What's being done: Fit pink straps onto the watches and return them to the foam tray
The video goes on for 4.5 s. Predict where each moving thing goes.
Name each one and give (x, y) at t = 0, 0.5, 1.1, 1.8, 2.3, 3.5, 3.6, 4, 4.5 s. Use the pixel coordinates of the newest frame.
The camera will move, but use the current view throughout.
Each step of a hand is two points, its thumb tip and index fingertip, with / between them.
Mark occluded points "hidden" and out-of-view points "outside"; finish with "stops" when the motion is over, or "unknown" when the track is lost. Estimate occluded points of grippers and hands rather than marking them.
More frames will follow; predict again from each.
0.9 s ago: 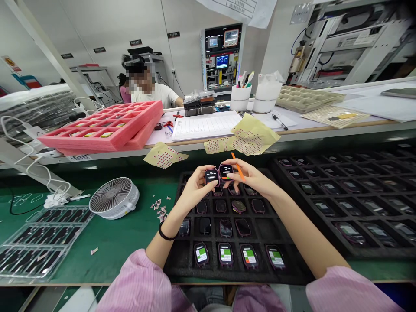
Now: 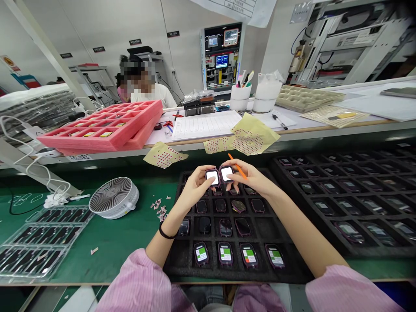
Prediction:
left hand: (216, 176)/(215, 168) (216, 174)/(216, 176) (217, 179)/(215, 168) (212, 173)/(216, 169) (219, 180)/(213, 170) (214, 177)/(214, 161) (211, 173)/(213, 163) (215, 173)/(213, 175) (220, 184)/(215, 169)
right hand: (226, 175)/(222, 167) (225, 169)/(225, 170) (226, 174)/(224, 166) (228, 171)/(224, 166) (229, 165)/(225, 167) (226, 176)/(224, 166) (225, 180)/(223, 167) (224, 168)/(226, 170) (223, 179)/(223, 166)

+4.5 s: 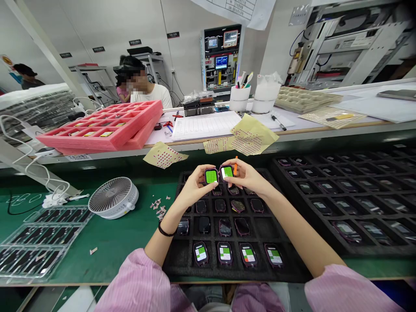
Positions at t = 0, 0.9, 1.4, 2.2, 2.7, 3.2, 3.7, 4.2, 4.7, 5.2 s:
pink-cased smartwatch body: (211, 177) (208, 174) (212, 182) (217, 187) (215, 183) (215, 184) (214, 183) (217, 184) (216, 180) (211, 180)
pink-cased smartwatch body: (227, 172) (222, 174) (220, 177) (223, 183) (220, 181) (220, 182) (220, 181) (222, 182) (220, 179) (217, 180)
orange stick tool: (235, 168) (230, 171) (228, 173) (228, 178) (275, 174) (275, 183) (272, 187) (271, 186) (251, 173) (236, 174)
left hand: (220, 184)/(215, 169) (215, 183)/(210, 165) (216, 187)/(220, 173) (222, 192)/(226, 177) (219, 191)/(219, 171) (220, 193)/(220, 171) (220, 192)/(218, 173) (221, 192)/(221, 173) (219, 189)/(218, 172) (225, 191)/(219, 171)
right hand: (223, 179)/(223, 166) (219, 177)/(218, 169) (217, 184)/(212, 171) (219, 195)/(213, 177) (270, 167)/(246, 165) (266, 179)/(240, 188) (256, 182)/(235, 188) (258, 182)/(235, 189) (239, 170)/(242, 177) (221, 183)/(236, 179)

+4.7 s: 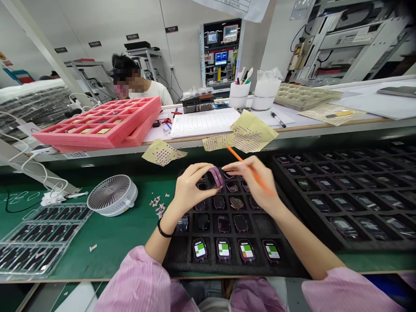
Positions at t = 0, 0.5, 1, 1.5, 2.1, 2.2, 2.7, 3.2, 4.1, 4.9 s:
pink-cased smartwatch body: (214, 178) (209, 177) (208, 172) (214, 178) (269, 223) (263, 224) stops
pink-cased smartwatch body: (219, 177) (215, 178) (222, 178) (244, 182) (288, 222) (284, 225) stops
orange stick tool: (250, 171) (235, 172) (241, 170) (262, 174) (303, 217) (306, 217) (236, 245) (228, 245) (248, 176) (235, 165)
pink-cased smartwatch body: (200, 250) (200, 250) (200, 250) (200, 250) (200, 250) (200, 250) (201, 249) (203, 249) (213, 179) (206, 175)
pink-cased smartwatch body: (223, 249) (223, 249) (223, 249) (223, 249) (223, 249) (223, 249) (223, 249) (223, 250) (232, 181) (222, 174)
left hand: (218, 187)/(217, 170) (224, 189)/(217, 169) (218, 183)/(207, 162) (224, 182)/(219, 170) (266, 217)/(271, 219) (263, 217)/(266, 220) (198, 260)/(200, 246) (201, 260)/(202, 243) (219, 185)/(218, 167) (208, 170)/(211, 165)
right hand: (238, 168)/(241, 174) (220, 181)/(235, 176) (225, 173)/(239, 175) (243, 175)/(258, 180) (286, 213)/(299, 222) (290, 212)/(297, 221) (228, 244)/(226, 251) (220, 244)/(216, 245) (233, 187)/(229, 174) (223, 172)/(219, 166)

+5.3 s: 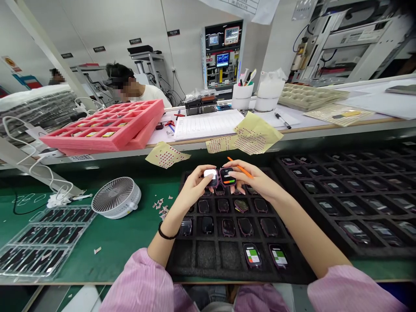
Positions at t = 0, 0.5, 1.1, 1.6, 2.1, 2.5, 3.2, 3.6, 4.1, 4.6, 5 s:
pink-cased smartwatch body: (228, 176) (230, 177) (231, 176) (229, 177) (229, 177) (230, 177) (233, 176) (234, 175) (234, 174) (230, 175) (237, 176)
right hand: (228, 173)/(223, 169) (229, 169)/(225, 169) (230, 169)/(226, 169) (230, 179)/(225, 169) (230, 176)/(225, 170) (228, 175)/(226, 170) (231, 169)/(228, 170) (231, 170)/(229, 168) (234, 165)/(230, 167) (229, 182)/(226, 168) (230, 166)/(231, 170)

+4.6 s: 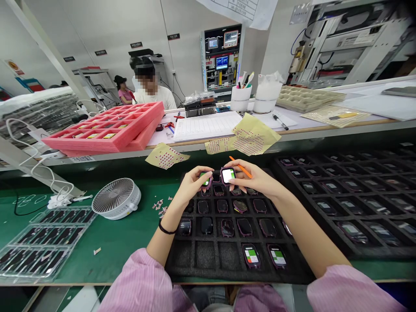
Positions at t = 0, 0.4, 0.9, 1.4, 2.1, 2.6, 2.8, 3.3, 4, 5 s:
orange stick tool: (241, 167) (242, 165) (239, 169) (242, 165) (243, 165) (241, 165) (240, 165) (241, 167) (231, 172) (231, 179)
pink-cased smartwatch body: (206, 179) (210, 179) (208, 181) (209, 180) (210, 179) (209, 176) (207, 174) (206, 172) (215, 180) (220, 188)
pink-cased smartwatch body: (228, 175) (235, 177) (227, 177) (235, 176) (235, 175) (231, 173) (232, 172) (229, 173) (223, 176) (226, 184)
left hand: (214, 172)/(214, 171) (217, 177)/(218, 170) (216, 173)/(217, 173) (214, 172)/(217, 171) (212, 172)/(217, 169) (215, 177)/(215, 165) (217, 185)/(213, 163) (215, 183)/(209, 163) (219, 187)/(222, 173) (223, 193)/(228, 176)
right hand: (227, 182)/(225, 169) (228, 166)/(230, 171) (226, 183)/(223, 170) (229, 168)/(231, 169) (227, 167)/(231, 168) (227, 174)/(229, 167) (227, 180)/(228, 168) (230, 166)/(225, 167) (221, 184)/(214, 169) (225, 192)/(215, 175)

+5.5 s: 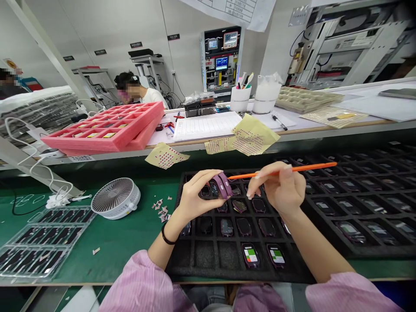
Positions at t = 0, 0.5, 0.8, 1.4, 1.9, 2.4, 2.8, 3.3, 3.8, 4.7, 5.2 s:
orange stick tool: (282, 171) (286, 178) (283, 179) (280, 175) (278, 178) (284, 175) (283, 178) (258, 175) (244, 177) (253, 177) (230, 238)
pink-cased smartwatch body: (220, 186) (222, 187) (222, 187) (223, 185) (223, 186) (223, 186) (223, 186) (219, 181) (213, 183) (205, 177) (189, 231)
pink-cased smartwatch body: (226, 185) (227, 185) (228, 185) (228, 183) (229, 184) (228, 185) (228, 184) (225, 180) (220, 182) (229, 179) (214, 234)
left hand: (225, 195)/(224, 174) (225, 196)/(225, 175) (225, 196)/(225, 176) (226, 195)/(226, 175) (227, 197)/(226, 176) (230, 197)/(228, 175) (229, 196)/(226, 176) (223, 192)/(223, 172) (228, 195)/(222, 170) (218, 189)/(212, 172) (196, 240)/(199, 220)
right hand: (285, 168)/(256, 180) (282, 176)/(257, 186) (273, 176)/(250, 187) (271, 172)/(251, 185) (265, 176)/(246, 188) (274, 172)/(253, 183) (268, 174)/(249, 186) (242, 168)/(243, 176) (223, 182)/(242, 180) (231, 176)/(248, 182) (215, 232)/(229, 243)

